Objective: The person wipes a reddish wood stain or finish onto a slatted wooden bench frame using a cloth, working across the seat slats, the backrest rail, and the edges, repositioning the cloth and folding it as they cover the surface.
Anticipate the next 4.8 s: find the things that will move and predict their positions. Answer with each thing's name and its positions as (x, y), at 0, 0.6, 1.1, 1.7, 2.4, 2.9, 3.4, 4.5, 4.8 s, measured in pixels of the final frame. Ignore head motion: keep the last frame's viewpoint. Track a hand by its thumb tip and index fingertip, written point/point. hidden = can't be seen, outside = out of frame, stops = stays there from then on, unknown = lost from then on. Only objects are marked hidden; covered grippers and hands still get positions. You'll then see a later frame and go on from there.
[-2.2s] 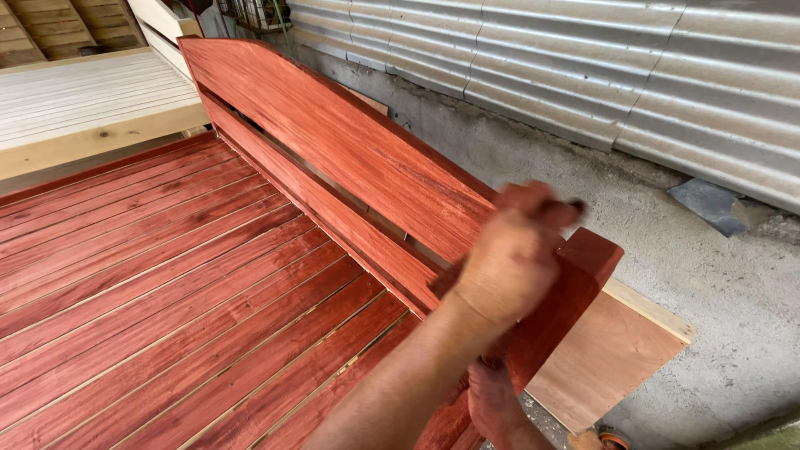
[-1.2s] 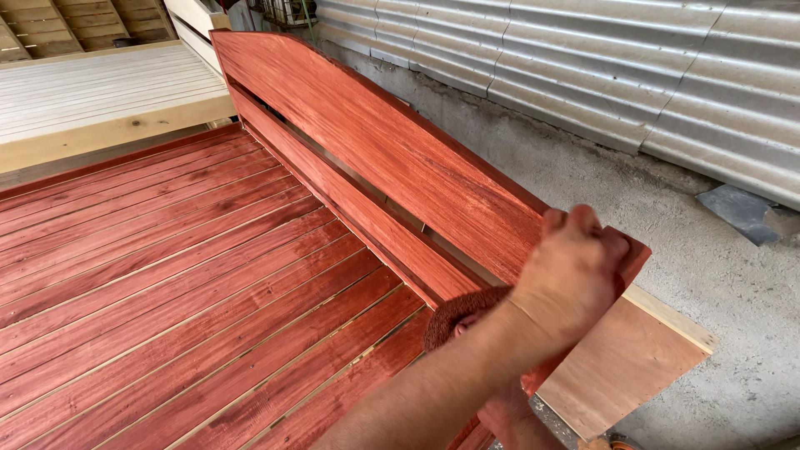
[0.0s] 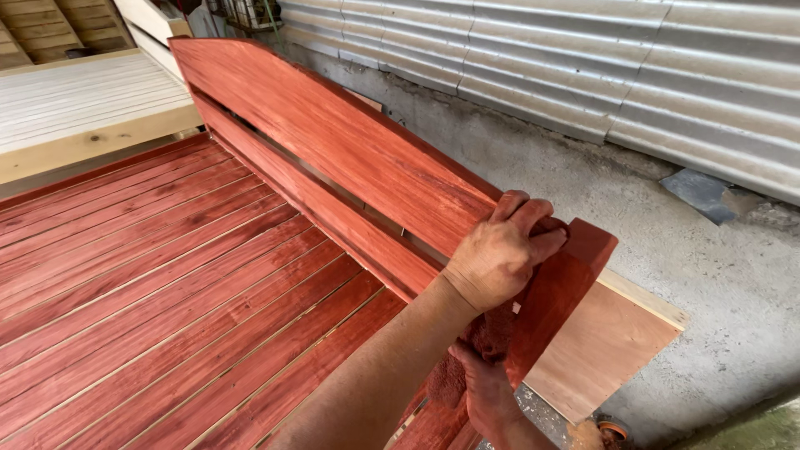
reddish-brown stained cloth: (488, 331) (491, 335) (494, 333) (482, 321) (491, 334) (457, 308) (425, 324) (385, 333) (404, 334)
left hand: (532, 251)/(561, 239) (541, 249)/(557, 239) (546, 225)/(553, 237) (494, 210)/(529, 190) (512, 242)/(546, 205) (442, 239)/(467, 213) (374, 244)/(375, 250) (350, 296)/(336, 253) (389, 308)/(372, 276)
right hand: (453, 344)/(458, 320) (458, 343)/(465, 319) (460, 332)/(473, 304) (454, 336)/(469, 308) (452, 340)/(467, 313) (436, 347)/(454, 316) (426, 354)/(432, 336) (379, 369)/(387, 326) (402, 373)/(413, 349)

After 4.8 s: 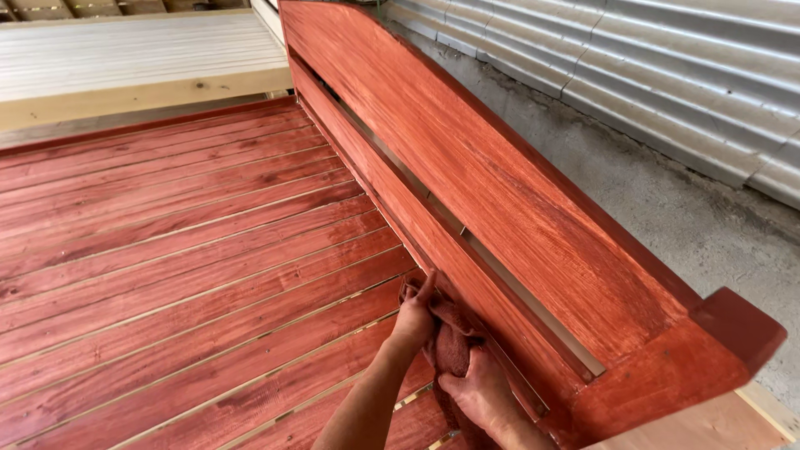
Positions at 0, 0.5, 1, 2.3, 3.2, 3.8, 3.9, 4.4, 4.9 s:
reddish-brown stained cloth: (450, 337) (401, 301) (341, 260) (358, 206) (408, 273) (441, 252) (439, 246) (392, 347) (277, 396)
left hand: (439, 307)/(429, 270) (364, 232)/(369, 230) (316, 244)/(326, 237) (401, 203)/(387, 203) (455, 302)/(457, 291) (451, 249)/(440, 229) (446, 249)/(430, 231) (351, 323)/(354, 331) (229, 363)/(236, 363)
right hand: (441, 377)/(457, 355) (399, 355)/(421, 312) (409, 386)/(421, 350) (413, 404)/(422, 361) (486, 368)/(477, 359) (419, 350)/(429, 313) (440, 327)/(424, 304) (416, 339)/(426, 319) (301, 408)/(301, 395)

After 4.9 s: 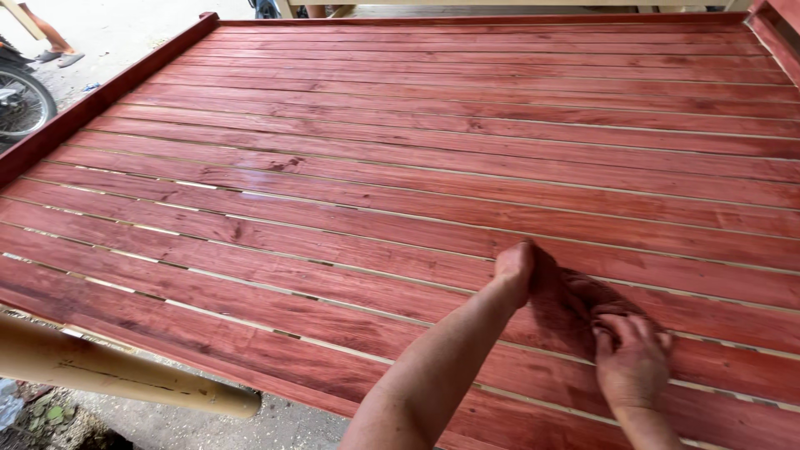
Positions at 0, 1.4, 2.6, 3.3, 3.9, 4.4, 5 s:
reddish-brown stained cloth: (572, 306) (446, 274) (653, 371) outside outside (693, 423) (467, 347)
left hand: (540, 256)/(540, 259) (423, 193)/(418, 174) (600, 379)/(600, 344) outside outside (658, 389)/(657, 372) (426, 320)/(435, 304)
right hand: (599, 330)/(604, 320) (495, 298)/(470, 303) (717, 382)/(708, 361) outside outside outside (546, 385)/(551, 377)

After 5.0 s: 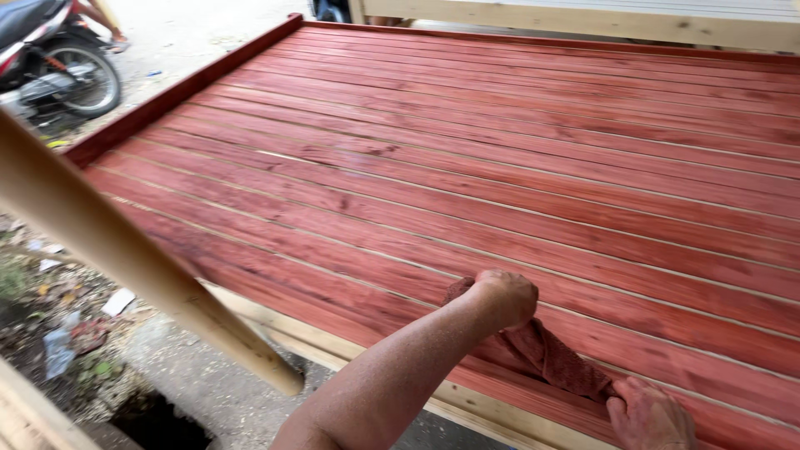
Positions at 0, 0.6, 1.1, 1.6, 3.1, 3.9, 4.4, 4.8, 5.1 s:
reddish-brown stained cloth: (540, 350) (394, 306) (339, 291) (334, 286) (299, 263) (296, 286) (284, 283) (293, 289) (279, 281)
left hand: (511, 315)/(517, 303) (353, 274)/(356, 268) (298, 303)/(306, 280) (299, 289)/(310, 263) (267, 274)/(305, 250) (288, 286)/(322, 255) (263, 299)/(288, 254) (282, 282)/(297, 265) (267, 265)/(283, 255)
right hand: (615, 397)/(619, 391) (444, 332)/(453, 329) (367, 310)/(377, 308) (369, 306)/(379, 304) (327, 280)/(339, 273) (376, 317)/(395, 313) (277, 339)/(296, 313) (297, 308)/(313, 306) (293, 303)/(311, 301)

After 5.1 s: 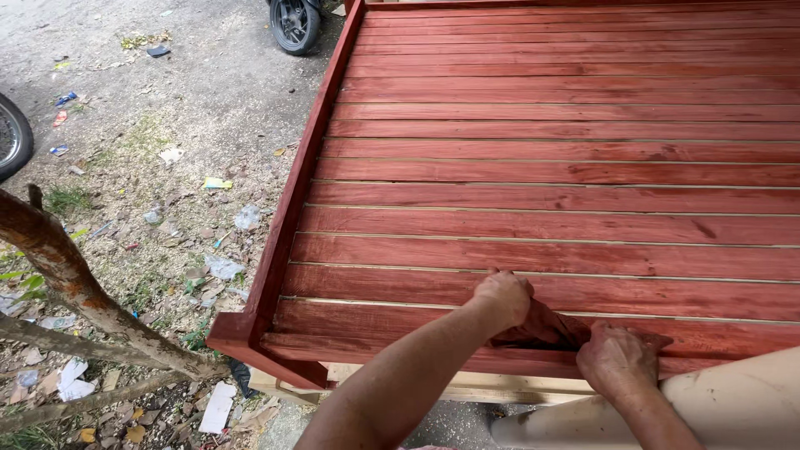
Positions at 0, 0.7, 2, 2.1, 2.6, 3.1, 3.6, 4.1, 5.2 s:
reddish-brown stained cloth: (545, 325) (409, 312) (330, 273) (328, 277) (313, 275) (301, 273) (331, 229) (332, 263) (346, 267)
left hand: (525, 311)/(522, 293) (396, 274)/(404, 263) (339, 240)/(342, 232) (332, 237)/(338, 233) (311, 227)/(322, 222) (303, 228)/(313, 225) (327, 199)/(332, 191) (344, 212)/(353, 209) (369, 222)/(383, 220)
right hand: (597, 347)/(603, 337) (437, 348)/(447, 340) (322, 309)/(326, 295) (320, 325)/(323, 307) (318, 317)/(325, 293) (289, 322)/(299, 300) (319, 249)/(326, 248) (318, 322)/(337, 313) (311, 329)/(327, 333)

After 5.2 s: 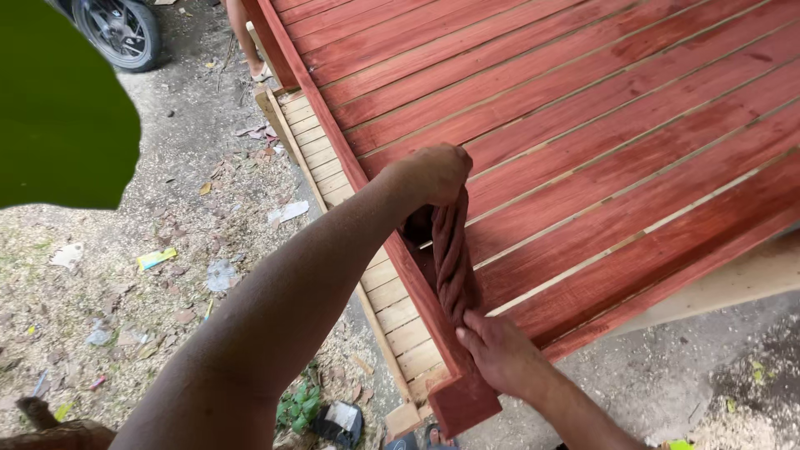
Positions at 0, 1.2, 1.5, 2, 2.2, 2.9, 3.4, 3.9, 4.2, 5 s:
reddish-brown stained cloth: (450, 250) (481, 282) (474, 301) (466, 311) (457, 294) (389, 149) (421, 205) (411, 171) (380, 126) (401, 73)
left hand: (447, 191)/(456, 182) (499, 243)/(521, 262) (498, 252)/(512, 270) (468, 250)/(481, 251) (452, 223)/(462, 227) (402, 106)/(413, 120) (411, 132)/(423, 145) (404, 109)/(413, 124) (376, 65)/(385, 81) (357, 51)/(388, 47)
right hand: (459, 330)/(466, 325) (479, 366)/(472, 375) (480, 401)/(476, 408) (472, 370)/(488, 387) (456, 344)/(470, 361) (355, 188)/(365, 209) (421, 288)/(433, 309) (394, 240)/(404, 255) (359, 181)/(368, 197) (460, 92)/(460, 96)

